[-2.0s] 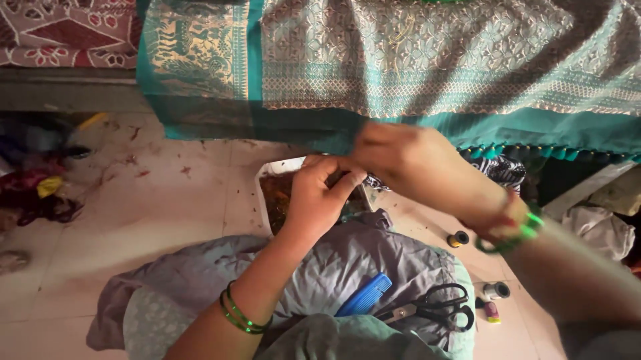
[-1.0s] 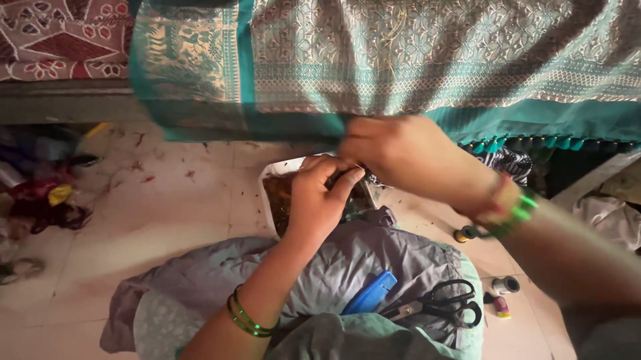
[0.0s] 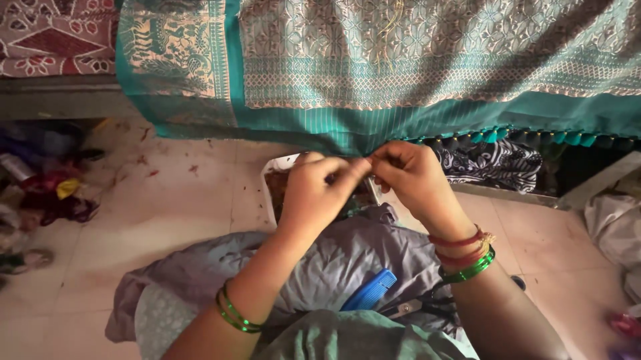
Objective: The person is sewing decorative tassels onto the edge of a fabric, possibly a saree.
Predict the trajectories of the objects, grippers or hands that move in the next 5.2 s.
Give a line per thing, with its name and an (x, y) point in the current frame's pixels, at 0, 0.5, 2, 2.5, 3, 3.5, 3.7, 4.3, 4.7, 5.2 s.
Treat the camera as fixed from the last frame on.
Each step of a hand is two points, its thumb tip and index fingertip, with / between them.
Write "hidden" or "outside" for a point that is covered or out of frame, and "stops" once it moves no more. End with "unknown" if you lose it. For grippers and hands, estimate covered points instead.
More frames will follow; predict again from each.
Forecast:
bunch of black thread: (367, 190) (368, 191) (361, 194) (356, 190) (362, 188) (354, 195) (350, 200) (355, 199) (352, 205) (357, 215)
gold thread strand: hidden (357, 172) (363, 164) (369, 166) (364, 164) (352, 152) (349, 148) (371, 175) (360, 173) (360, 177)
left hand: (352, 160)/(348, 164) (370, 172)/(361, 169) (368, 185)/(364, 180) (350, 166)/(358, 149) (351, 160)/(341, 163) (361, 164)/(357, 161) (351, 167)/(351, 169) (365, 180)/(361, 175) (339, 157)/(334, 161) (356, 196)/(357, 194)
right hand: (372, 163)/(370, 167) (374, 163)/(376, 161) (377, 152)/(381, 151) (381, 174)/(380, 168) (393, 173)/(377, 163) (374, 154)/(372, 137) (368, 168)/(360, 150) (378, 179)/(375, 169) (387, 172)/(392, 172) (374, 252)/(365, 242)

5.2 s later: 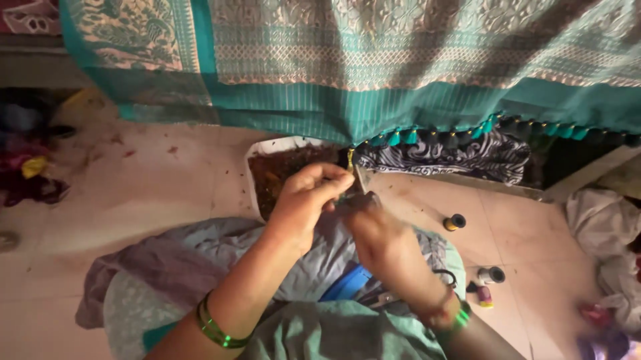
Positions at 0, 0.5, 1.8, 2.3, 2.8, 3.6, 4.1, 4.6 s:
black-handled scissors: (393, 297) (393, 297) hidden hidden (456, 236) (457, 206) (411, 167) (393, 159)
bunch of black thread: (348, 200) (337, 178) (348, 138) (334, 147) (348, 152) (335, 156) (342, 175) (342, 173)
teal and gold saree: (346, 52) (346, 52) (325, 41) (335, 31) (359, 21) (358, 25) (360, 21) (362, 20)
gold thread strand: (351, 160) (337, 149) hidden (347, 125) (348, 135) hidden hidden hidden
left hand: (346, 180)/(347, 178) (331, 169)/(327, 167) (340, 129)/(340, 131) (344, 142)/(338, 141) (338, 142)/(331, 147) (354, 124)/(358, 126) (347, 141)/(356, 142) (347, 140)/(354, 142)
right hand: (364, 239)/(355, 229) (441, 321)/(426, 304) unknown

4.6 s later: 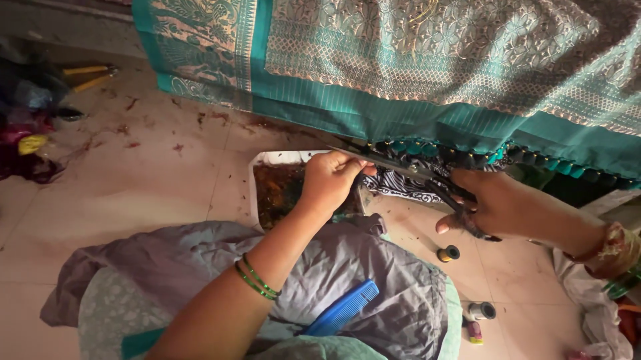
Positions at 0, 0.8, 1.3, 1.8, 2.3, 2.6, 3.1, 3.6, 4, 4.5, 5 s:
black-handled scissors: (426, 174) (391, 320) (382, 307) stops
bunch of black thread: (353, 192) (335, 213) (332, 203) (382, 171) (358, 198) (358, 200) (355, 198) (360, 192) (354, 179) (358, 172) (409, 128)
teal and gold saree: (391, 56) (386, 81) (386, 81) (384, 77) (388, 83) (389, 81) (395, 79) (388, 80) (386, 74) stops
thin metal needle hook: hidden hidden hidden (460, 192) hidden hidden hidden hidden hidden (431, 122) (546, 68)
left hand: (363, 161)/(368, 164) (344, 193)/(353, 195) (309, 168)/(320, 171) (378, 152)/(384, 162) (360, 165)/(364, 174) (360, 177)/(364, 180) (368, 168)/(376, 181) (369, 169)/(373, 184) (361, 152)/(369, 173) (360, 151)/(374, 168) (355, 153)/(364, 175)
right hand: (437, 231)/(463, 197) (430, 324)/(417, 307) (370, 234)/(367, 218) (452, 224)/(447, 202) (378, 195)/(375, 190) (379, 202)/(374, 199) (374, 188)/(377, 176) (383, 160)/(389, 154) (391, 153)/(395, 154) (430, 118)/(438, 116) (553, 63)/(553, 61)

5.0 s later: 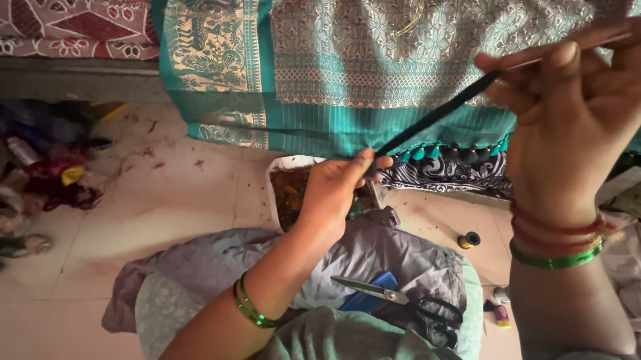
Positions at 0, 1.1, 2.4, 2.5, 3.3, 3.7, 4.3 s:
blue plastic comb: (369, 293) (369, 293) (332, 293) (353, 242) (434, 178) (437, 197) (428, 201)
bunch of black thread: (421, 124) (360, 193) (365, 178) (363, 181) (367, 172) (366, 180) (365, 174)
teal and gold saree: (396, 66) (389, 78) (411, 60) (410, 64) (419, 63) (410, 64) (411, 65)
left hand: (367, 152)/(378, 173) (352, 165)/(348, 160) (381, 149)/(377, 160) stops
right hand: (569, 49)/(569, 45) (371, 154)/(362, 152) (347, 303)/(343, 291) (402, 240)/(383, 220) (436, 199)/(424, 168) (440, 195)/(421, 186) (435, 214)/(412, 194)

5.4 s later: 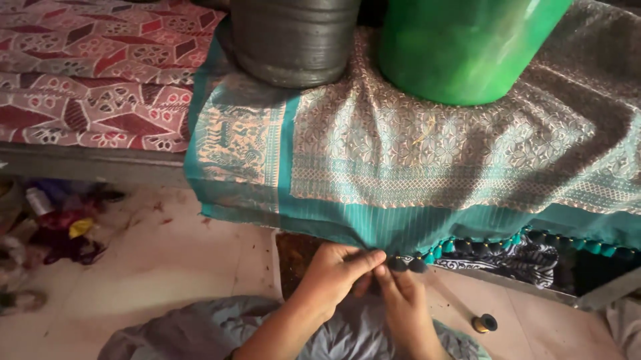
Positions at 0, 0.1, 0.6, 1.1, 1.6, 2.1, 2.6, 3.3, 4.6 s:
bunch of black thread: (371, 280) (367, 277) (368, 275) (371, 281) (357, 270) (361, 271) (360, 263) (346, 272) (352, 265)
teal and gold saree: (411, 165) (405, 165) (409, 170) (391, 168) (373, 164) (368, 165) (368, 166) (380, 169) (384, 164)
gold thread strand: (423, 135) (423, 135) (405, 212) (387, 294) (373, 309) (362, 323) (364, 290) (375, 244) (365, 256)
left hand: (378, 256)/(383, 266) (375, 254)/(383, 260) (374, 256)/(375, 258) (362, 249)/(370, 255) (353, 243)/(360, 244) (359, 251)/(365, 256) (357, 246)/(367, 250) (362, 257)/(359, 260) (348, 252)/(351, 250)
right hand: (383, 268)/(371, 267) (387, 275)/(381, 275) (428, 184)/(430, 179) (431, 312)/(429, 317) (516, 313)/(496, 295) (360, 292)/(350, 260) (368, 309)/(379, 280) (382, 238)/(379, 237) (381, 267)/(370, 261)

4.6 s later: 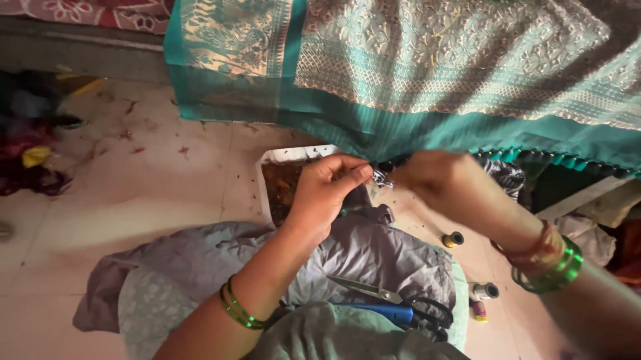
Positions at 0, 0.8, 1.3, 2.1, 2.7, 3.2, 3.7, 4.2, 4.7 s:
bunch of black thread: (369, 185) (363, 192) (373, 177) (374, 183) (389, 189) (396, 191) (380, 194) (389, 195) (372, 184)
teal and gold saree: (416, 70) (408, 68) (428, 65) (424, 74) (419, 72) (425, 72) (416, 72) stops
gold thread strand: (382, 176) (378, 173) (379, 175) (380, 177) (385, 171) (386, 173) (387, 174) (388, 176) (383, 145)
left hand: (366, 172)/(368, 170) (367, 175)/(371, 174) (371, 171)/(369, 159) (374, 165)/(369, 168) (390, 175)/(383, 173) (394, 176)/(389, 172) (376, 172)/(372, 172) (381, 180)/(381, 180) (387, 192)/(387, 184)
right hand: (407, 185)/(397, 179) (394, 170)/(398, 161) (380, 145)/(371, 144) (391, 167)/(389, 172) (390, 164)/(394, 162) (416, 165)/(414, 158) (392, 176)/(384, 158) (399, 180)/(401, 168) (406, 155)/(418, 154)

